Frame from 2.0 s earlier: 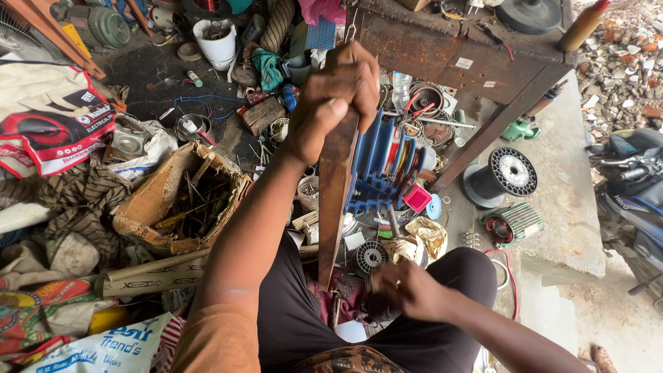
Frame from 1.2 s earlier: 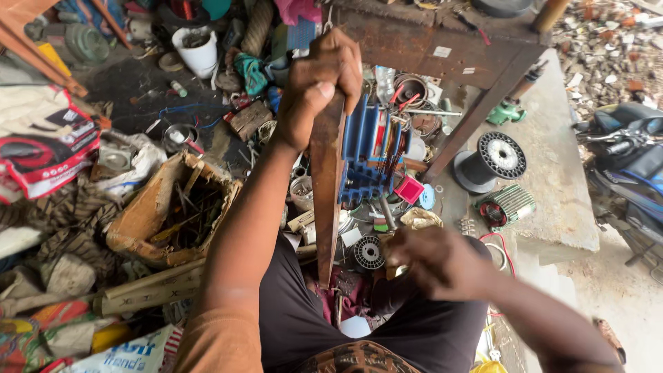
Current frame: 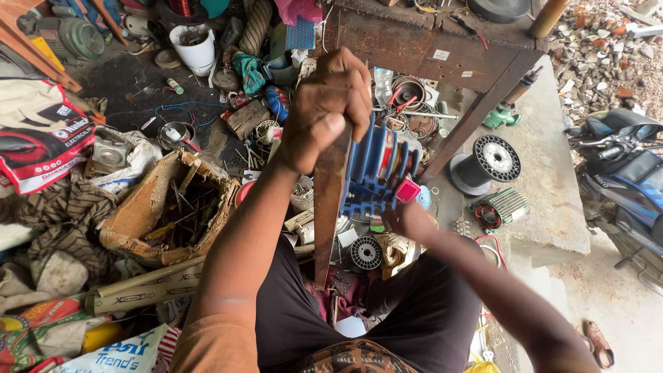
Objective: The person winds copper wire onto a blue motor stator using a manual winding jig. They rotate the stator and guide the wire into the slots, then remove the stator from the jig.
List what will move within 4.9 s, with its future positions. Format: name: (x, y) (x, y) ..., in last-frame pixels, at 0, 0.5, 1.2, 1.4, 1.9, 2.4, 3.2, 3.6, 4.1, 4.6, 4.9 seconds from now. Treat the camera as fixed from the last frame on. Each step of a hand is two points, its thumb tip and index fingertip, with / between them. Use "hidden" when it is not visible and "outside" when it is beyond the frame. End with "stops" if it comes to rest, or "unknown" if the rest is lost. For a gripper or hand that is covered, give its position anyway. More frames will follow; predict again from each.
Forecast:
wooden winding jig with blue stepped former: (345, 174) (351, 183) (352, 184) (346, 185) (354, 186) (346, 165) (352, 177) (339, 167) (346, 187) (344, 176) (340, 175)
left hand: (343, 119)/(352, 135) (356, 133)/(359, 139) (357, 135)/(364, 145) (348, 137)/(357, 148) (355, 136)/(362, 146) (342, 104)/(354, 118) (350, 118)/(356, 132) (334, 108)/(345, 123) (345, 143)/(353, 149) (339, 116)/(349, 127) (336, 116)/(345, 128)
right hand: (379, 214)/(388, 214) (434, 127)/(429, 123) (447, 109)/(446, 105) (399, 196)/(396, 184) (428, 140)/(421, 132) (420, 248)/(400, 234) (432, 146)/(433, 146) (382, 262)/(378, 259) (410, 155)/(405, 142) (443, 210)/(439, 206) (391, 190)/(408, 183)

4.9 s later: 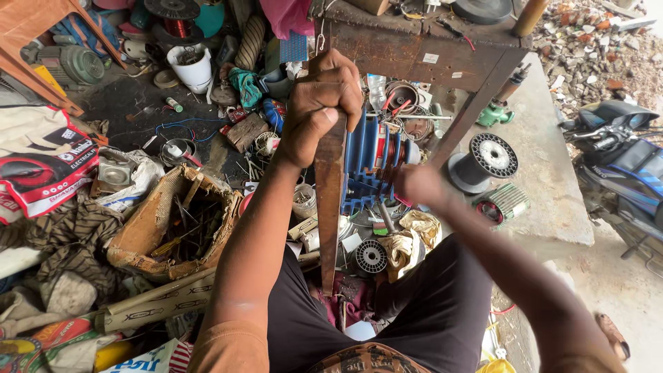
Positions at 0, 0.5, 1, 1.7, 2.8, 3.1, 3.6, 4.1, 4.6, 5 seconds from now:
wooden winding jig with blue stepped former: (343, 170) (351, 182) (346, 159) (350, 162) (350, 168) (354, 175) (344, 153) (351, 168) (350, 170) (347, 164)
copper wire: (394, 155) (398, 172) (389, 150) (395, 149) (400, 156) (400, 166) (383, 142) (394, 160) stops
small black spool of copper wire: (371, 256) (371, 256) (371, 256) (371, 256) (371, 256) (371, 256) (371, 256) (371, 256) (388, 261) (377, 268)
left hand: (337, 113)/(346, 125) (342, 137)/(351, 146) (335, 99)/(346, 113) (344, 102)/(354, 112) (342, 108)/(353, 119) (349, 125)/(357, 133) (323, 88)/(338, 99) (343, 114)/(352, 123) stops
right hand: (392, 189)/(409, 182) (416, 129)/(417, 122) (414, 265)/(405, 254) (415, 259)/(407, 253) (410, 271)/(388, 259) (423, 126)/(413, 119) (386, 280)/(388, 281) (395, 174)/(394, 165) (408, 171)/(395, 160) (401, 142)/(400, 137)

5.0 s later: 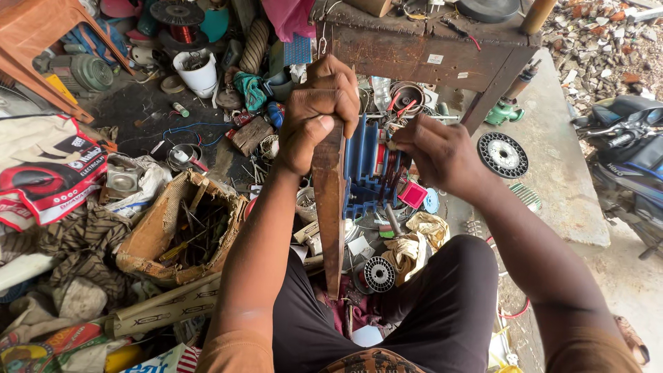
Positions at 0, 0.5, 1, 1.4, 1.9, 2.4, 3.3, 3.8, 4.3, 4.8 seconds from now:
wooden winding jig with blue stepped former: (342, 174) (336, 175) (330, 167) (327, 167) (321, 169) (320, 171) (323, 174) (324, 172) (329, 186) (326, 167)
copper wire: (392, 168) (386, 158) (379, 149) (377, 151) (372, 149) (368, 148) (368, 151) (371, 155) (384, 165) (376, 151)
left hand: (331, 126)/(341, 134) (322, 121)/(332, 127) (309, 105)/(325, 113) (304, 105)/(323, 112) (296, 108)/(313, 113) (290, 103)/(307, 109) (295, 105)/(311, 109) (298, 103)/(317, 111) (316, 133)/(328, 139) (306, 101)/(321, 111)
right hand: (399, 147)/(398, 143) (391, 139)/(382, 132) (373, 210)/(376, 210) (373, 234)/(372, 238) (357, 248)/(356, 256) (366, 247)/(367, 254) (383, 242)/(382, 251) (390, 275)/(378, 272) (407, 115)/(387, 109) (392, 283)/(385, 280)

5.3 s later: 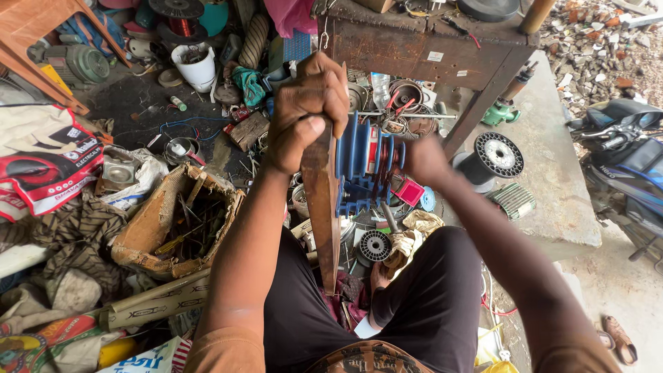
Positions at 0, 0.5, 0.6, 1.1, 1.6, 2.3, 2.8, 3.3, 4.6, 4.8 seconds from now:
wooden winding jig with blue stepped former: (335, 174) (336, 156) (341, 161) (337, 168) (341, 168) (334, 158) (351, 175) (343, 156) (355, 171) (354, 172)
copper wire: (385, 164) (383, 144) (389, 153) (392, 155) (393, 155) (382, 148) (400, 163) (392, 143) (403, 162) (404, 163)
left hand: (320, 124)/(330, 130) (320, 90)/(335, 103) (327, 96)/(341, 111) (327, 114)/(339, 123) (334, 114)/(344, 126) (317, 95)/(333, 107) (346, 122)/(353, 132) (331, 89)/(344, 101) (354, 118)/(358, 128) (353, 120)/(359, 127)
right hand: (400, 154)/(386, 145) (405, 263)/(391, 263) (422, 213)/(407, 207) (381, 221)/(387, 225) (417, 144)/(411, 146) (401, 260)/(385, 256) (417, 121)/(409, 110) (400, 258)/(391, 255) (431, 123)/(427, 124) (410, 145)/(401, 138)

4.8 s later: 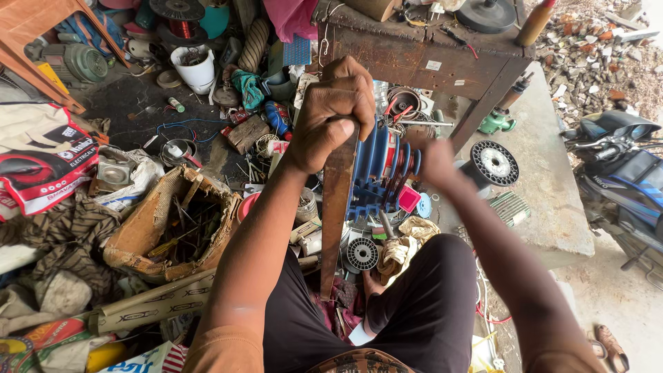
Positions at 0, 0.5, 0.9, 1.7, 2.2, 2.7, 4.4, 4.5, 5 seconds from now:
wooden winding jig with blue stepped former: (350, 178) (344, 164) (352, 191) (347, 172) (346, 174) (344, 173) hidden hidden (338, 174)
copper wire: (401, 169) (391, 154) (403, 181) (394, 162) (397, 163) (394, 163) (396, 161) (396, 159) (387, 163)
left hand: (350, 126)/(356, 133) (335, 98)/(347, 109) (352, 145)/(360, 154) (340, 109)/(350, 121) stops
right hand: (407, 151)/(398, 144) (397, 275)/(392, 275) (421, 129)/(411, 119) (428, 179)/(419, 173) (384, 225)/(377, 219) (426, 211)/(425, 207) (383, 223)/(379, 221) (385, 237)/(380, 234) (427, 238)/(428, 231)

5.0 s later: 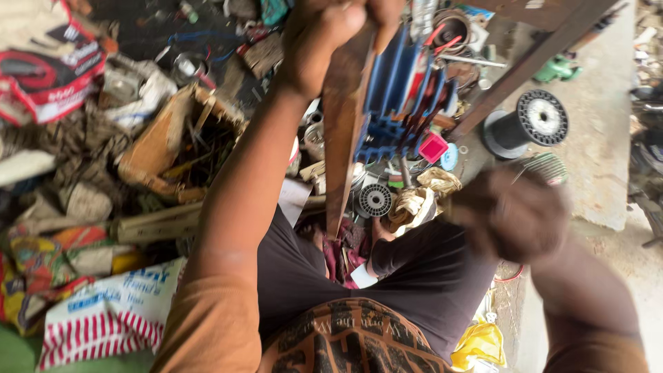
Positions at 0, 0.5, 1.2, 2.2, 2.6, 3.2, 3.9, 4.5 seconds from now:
wooden winding jig with blue stepped former: (358, 112) (362, 120) (366, 139) (370, 141) (366, 114) (356, 121) (358, 137) (360, 141)
copper wire: (423, 104) (429, 116) (446, 127) (440, 128) (432, 108) (431, 111) (441, 117) (430, 131)
left hand: (354, 15)/(373, 32) (364, 43)/(378, 54) (380, 76)/(388, 83) (382, 71)/(390, 85) (375, 27)/(388, 49) (360, 36)/(375, 57) (362, 64)/(376, 84) (364, 78)/(377, 88)
right hand: (455, 202)/(458, 194) (412, 166)/(412, 158) (459, 100)/(460, 86) (433, 129)/(428, 124) (428, 227)/(421, 226) (403, 223)/(392, 210) (408, 169)/(413, 165) (471, 80)/(463, 77)

